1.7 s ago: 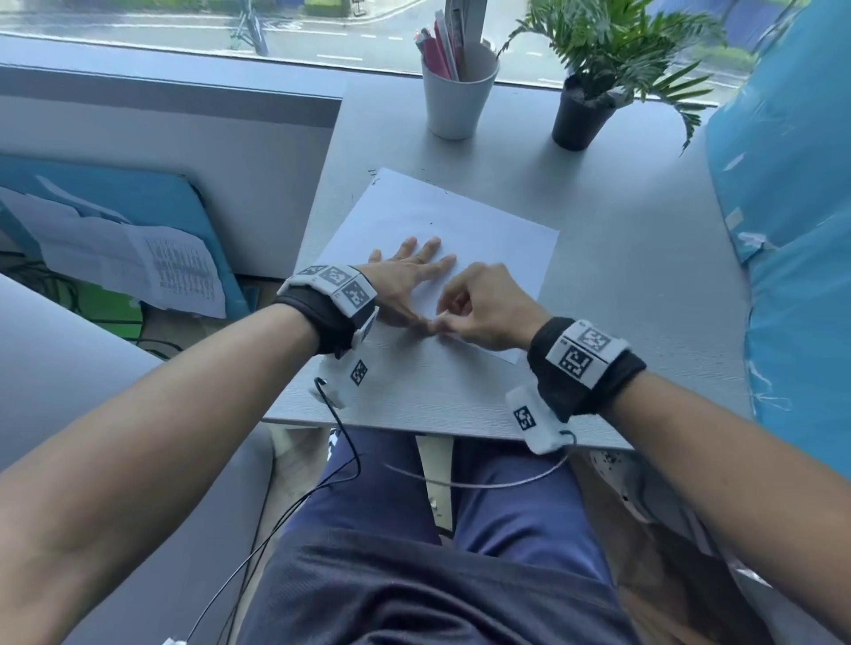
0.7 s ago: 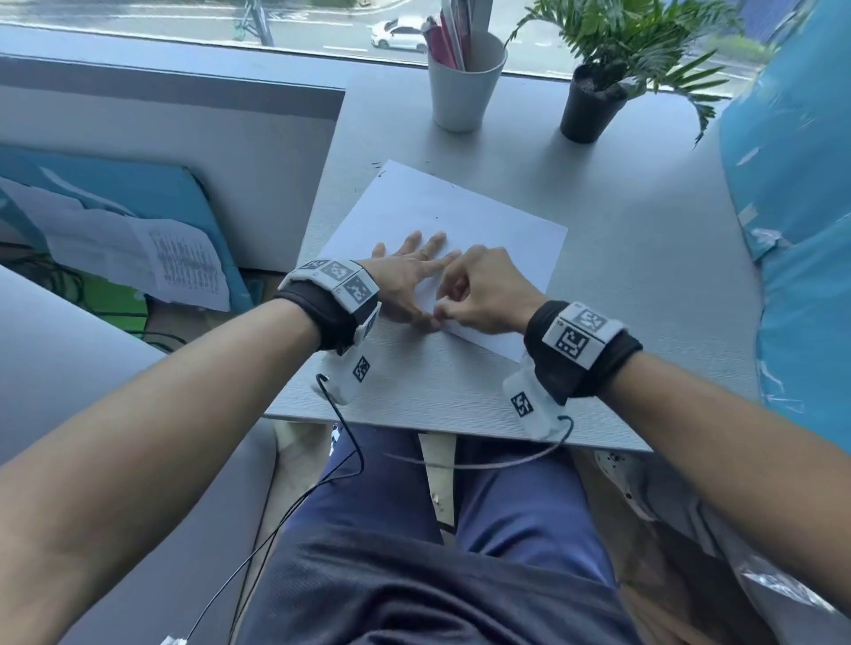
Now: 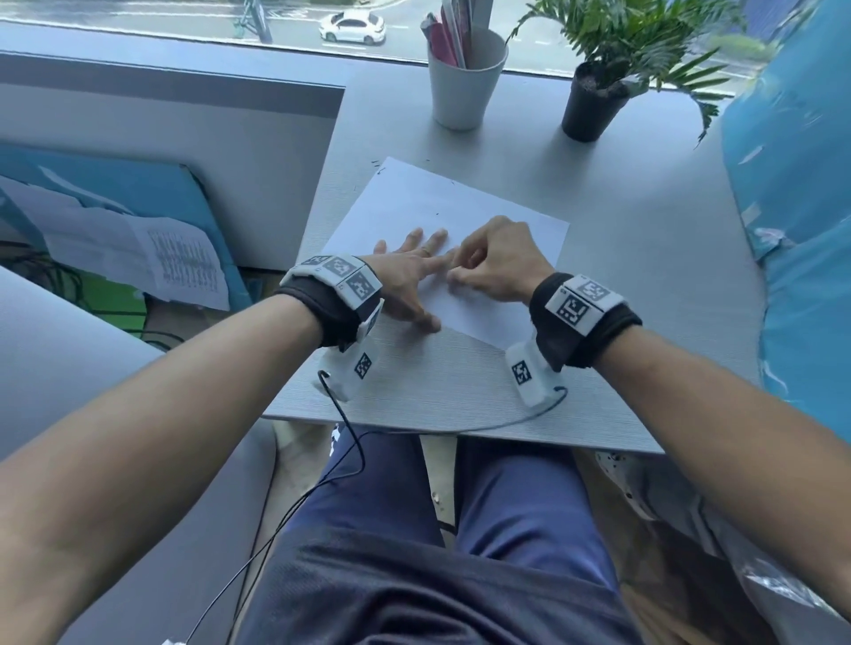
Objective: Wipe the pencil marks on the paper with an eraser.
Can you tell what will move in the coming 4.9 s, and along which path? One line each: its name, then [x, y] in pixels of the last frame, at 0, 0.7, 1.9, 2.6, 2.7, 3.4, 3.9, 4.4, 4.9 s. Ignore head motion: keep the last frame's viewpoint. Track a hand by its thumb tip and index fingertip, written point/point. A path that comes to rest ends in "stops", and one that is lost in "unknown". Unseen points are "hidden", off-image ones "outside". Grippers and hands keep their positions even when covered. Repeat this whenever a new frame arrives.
white sheet of paper: [443, 253] [443, 253] [443, 253] [443, 253] [443, 253] [465, 273] stops
small white eraser: [451, 275] [454, 273] [511, 264] [530, 283] [530, 284] [524, 291] [511, 284] [489, 326] [502, 297]
left hand: [438, 329]/[459, 249] [422, 305]/[456, 241] [428, 304]/[446, 241] [460, 331]/[451, 272] [470, 341]/[461, 273] [486, 353]/[495, 261] [475, 353]/[501, 262] stops
right hand: [449, 277]/[453, 275] [453, 275]/[456, 275] [510, 267]/[516, 266] [524, 287]/[529, 285] [525, 288]/[528, 287] [521, 296]/[526, 292] [510, 288]/[510, 288] [491, 323]/[493, 322] [502, 300]/[503, 298]

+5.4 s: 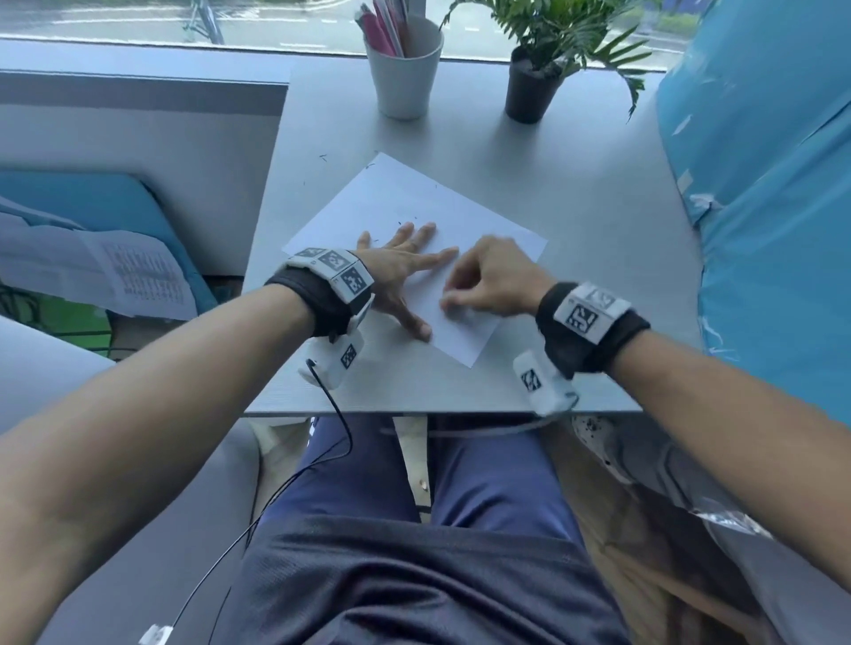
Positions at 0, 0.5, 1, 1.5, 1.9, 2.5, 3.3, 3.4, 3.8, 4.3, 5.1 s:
small white eraser: [445, 302] [452, 290] [453, 294] [446, 305] [441, 325] [446, 324] [469, 287] [485, 266] [499, 259] stops
left hand: [429, 342]/[452, 247] [427, 341]/[457, 246] [424, 345]/[462, 248] [423, 344]/[460, 245] [421, 345]/[462, 245] [422, 346]/[462, 245] [421, 347]/[463, 248] [421, 345]/[464, 247] [423, 288]/[436, 233] [455, 302]/[463, 245] [464, 327]/[487, 237]
right hand: [449, 302]/[452, 299] [453, 293]/[456, 288] [455, 293]/[456, 290] [450, 305]/[453, 301] [448, 330]/[449, 327] [453, 325]/[453, 321] [465, 294]/[471, 290] [483, 269]/[489, 267] [495, 265]/[501, 262] [494, 266]/[500, 263] [489, 263]/[493, 262]

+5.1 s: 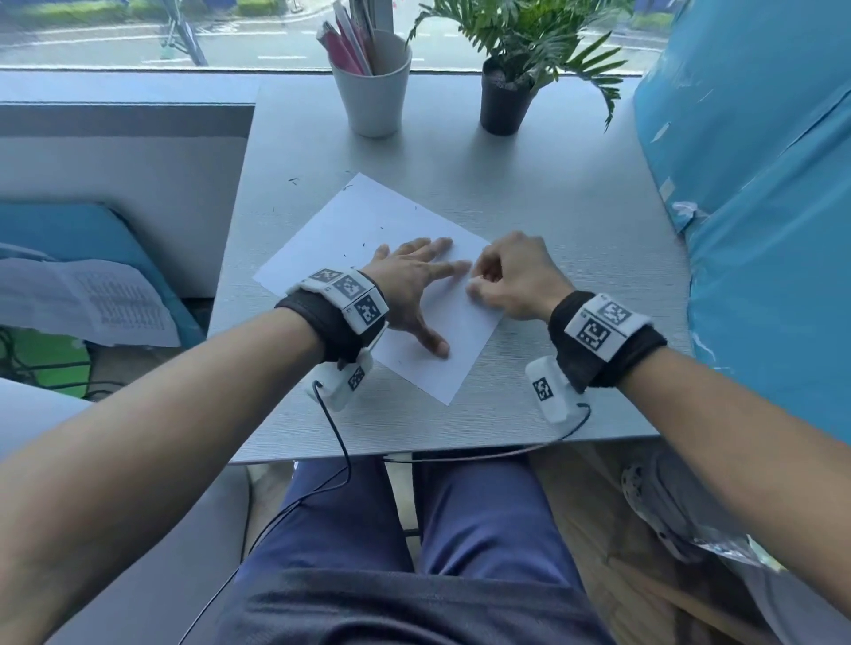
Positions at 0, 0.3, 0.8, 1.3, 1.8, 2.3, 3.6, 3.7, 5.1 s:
small white eraser: [473, 283] [482, 274] [455, 317] [486, 277] [457, 318] [468, 275] [463, 271] [449, 288] [472, 272]
right hand: [469, 287]/[473, 286] [481, 276]/[485, 274] [458, 317]/[459, 314] [485, 277]/[488, 276] [460, 321]/[462, 318] [466, 279]/[469, 276] [462, 274]/[466, 273] [452, 286]/[457, 285] [472, 272]/[477, 269]

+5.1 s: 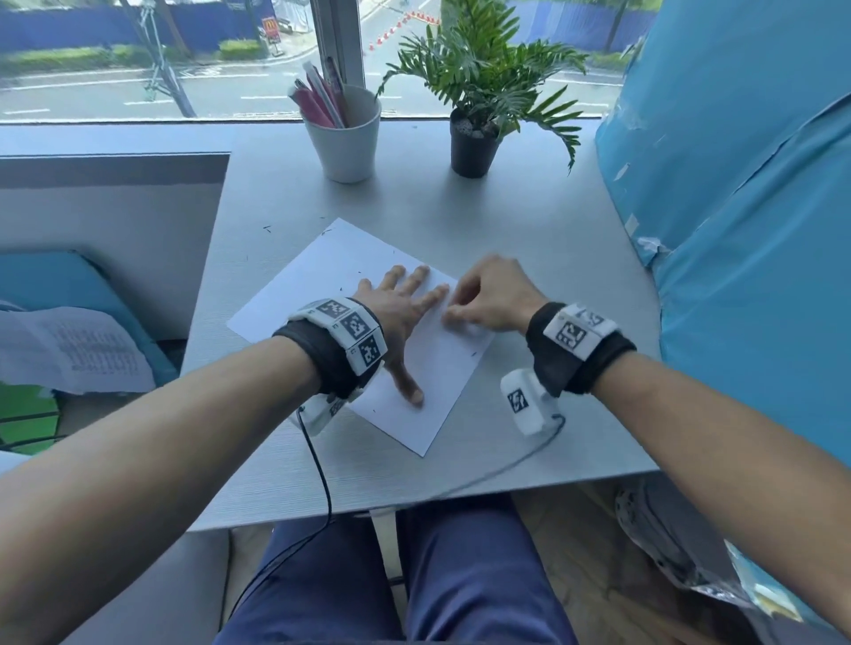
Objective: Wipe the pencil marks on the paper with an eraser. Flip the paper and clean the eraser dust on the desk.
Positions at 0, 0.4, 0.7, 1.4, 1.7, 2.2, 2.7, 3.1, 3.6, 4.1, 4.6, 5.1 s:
white sheet of paper: [370, 331] [370, 331] [370, 331] [370, 331] [370, 331] [370, 331] [368, 335] [373, 337] [374, 333] [399, 231] [401, 231] [448, 132]
small white eraser: [448, 314] [461, 295] [454, 309] [471, 295] [471, 302] [491, 299] [477, 308] hidden hidden hidden hidden hidden
left hand: [417, 407]/[442, 283] [417, 408]/[445, 283] [415, 409]/[447, 283] [417, 408]/[454, 284] [415, 408]/[453, 283] [427, 400]/[444, 279] [440, 386]/[413, 280] [451, 383]/[415, 284] [455, 359]/[415, 268] [366, 260]/[305, 133] [308, 180]/[297, 175] [360, 188]/[378, 169]
right hand: [448, 314]/[453, 311] [455, 302]/[462, 297] [453, 312]/[457, 307] [464, 301]/[470, 297] [466, 306]/[472, 301] [487, 301]/[496, 298] [476, 308]/[484, 309] [467, 290]/[480, 292] [464, 289]/[475, 289] [465, 184]/[475, 162] [460, 139]/[467, 122] [556, 185]/[559, 184]

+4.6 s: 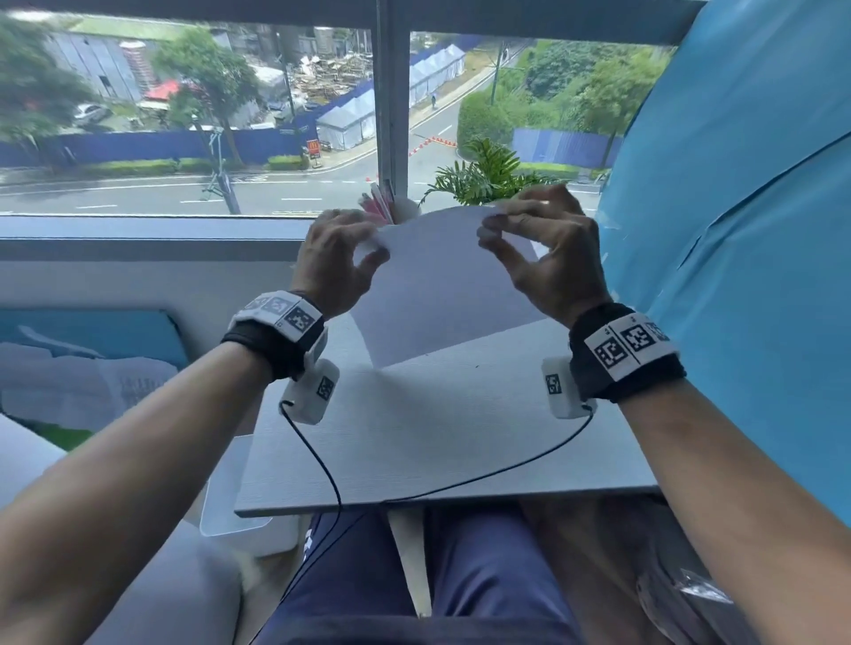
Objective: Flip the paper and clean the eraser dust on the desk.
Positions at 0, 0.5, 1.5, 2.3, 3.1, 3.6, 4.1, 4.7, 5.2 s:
white sheet of paper: [445, 283] [473, 228] [547, 346] stops
small white eraser: hidden hidden [550, 360] hidden [515, 330] [530, 353] [559, 368] stops
left hand: [384, 254]/[377, 251] [414, 261]/[427, 249] [465, 414]/[469, 364] [549, 445]/[550, 392] [527, 353]/[499, 344] [457, 361]/[468, 328] [481, 416]/[477, 366] [469, 386]/[464, 344] [511, 460]/[522, 412]
right hand: [484, 231]/[488, 223] [544, 261]/[547, 261] [567, 406]/[585, 376] [566, 354]/[568, 354] [523, 338]/[520, 328] [527, 358]/[529, 348] [561, 385]/[561, 358] [564, 412]/[584, 381] [570, 416]/[585, 387]

